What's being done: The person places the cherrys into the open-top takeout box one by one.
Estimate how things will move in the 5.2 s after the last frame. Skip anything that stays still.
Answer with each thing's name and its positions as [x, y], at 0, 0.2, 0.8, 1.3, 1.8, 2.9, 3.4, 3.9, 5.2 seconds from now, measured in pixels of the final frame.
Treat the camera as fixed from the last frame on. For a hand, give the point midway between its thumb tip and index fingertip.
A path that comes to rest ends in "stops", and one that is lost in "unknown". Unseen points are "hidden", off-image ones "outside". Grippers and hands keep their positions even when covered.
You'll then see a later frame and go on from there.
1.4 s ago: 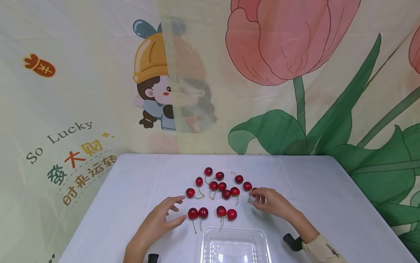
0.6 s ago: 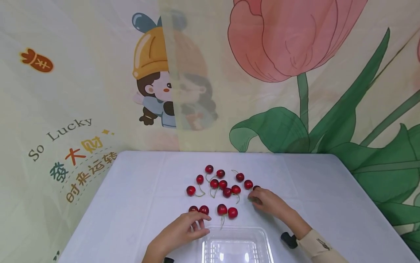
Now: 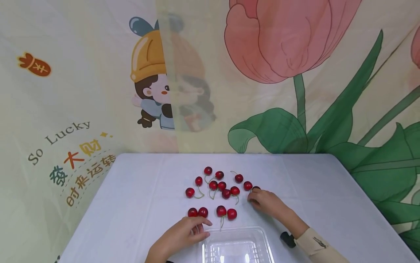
pair of red cherries: [251, 188] [254, 188] [254, 189] [257, 179] [255, 177] [231, 227] [226, 242] stops
right hand: [249, 205] [250, 203] [256, 189] [261, 180] [263, 180] [238, 230] [229, 245] [230, 245] [234, 239]

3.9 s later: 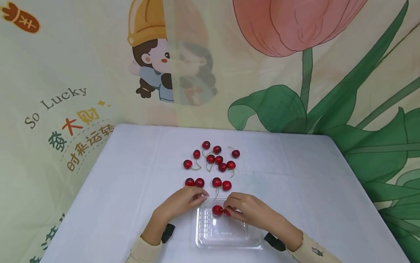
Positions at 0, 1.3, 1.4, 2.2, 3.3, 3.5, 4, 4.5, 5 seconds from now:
right hand: [224, 213] [228, 208] [230, 204] [246, 169] [236, 172] stops

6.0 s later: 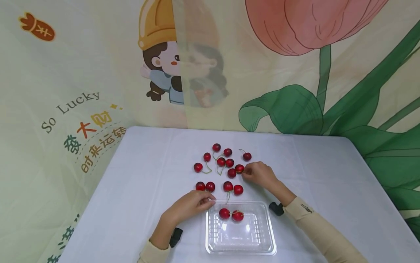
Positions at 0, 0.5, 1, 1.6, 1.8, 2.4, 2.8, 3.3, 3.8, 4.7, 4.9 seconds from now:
pair of red cherries: [236, 171] [238, 172] [244, 165] [251, 160] [249, 164] [233, 199] [222, 226] [222, 231] [223, 235] stops
right hand: [243, 177] [244, 176] [251, 169] [259, 165] [258, 169] [242, 202] [229, 226] [229, 230] [231, 235] [233, 238] [235, 238]

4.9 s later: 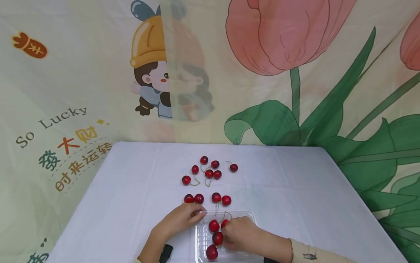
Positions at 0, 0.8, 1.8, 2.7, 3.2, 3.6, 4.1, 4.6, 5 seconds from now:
pair of red cherries: [221, 199] [221, 199] [221, 199] [221, 199] [222, 199] [223, 201] [227, 196] [237, 178] [242, 177]
right hand: [225, 245] [233, 208] [234, 184] [218, 202] [217, 205] [217, 206] [221, 202] [230, 183] [235, 180]

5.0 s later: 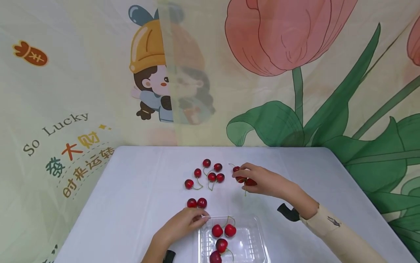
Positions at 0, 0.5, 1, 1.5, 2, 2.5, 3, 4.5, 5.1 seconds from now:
pair of red cherries: [245, 180] [246, 201] [244, 218] [241, 234] [241, 243] [241, 246] [240, 247] [241, 237] [241, 237]
right hand: [237, 184] [238, 206] [236, 226] [234, 242] [233, 253] [233, 256] [233, 257] [243, 217] [241, 186]

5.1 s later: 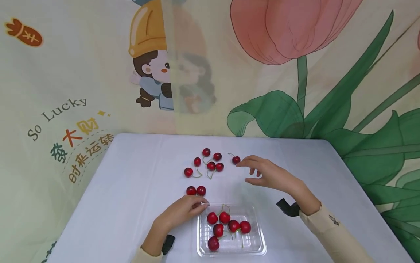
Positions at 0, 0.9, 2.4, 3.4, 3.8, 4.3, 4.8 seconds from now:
pair of red cherries: [215, 167] [215, 167] [216, 165] [219, 163] [222, 157] [226, 154] [232, 164]
right hand: [240, 177] [228, 163] [218, 167] [221, 164] [225, 159] [230, 157] [237, 167]

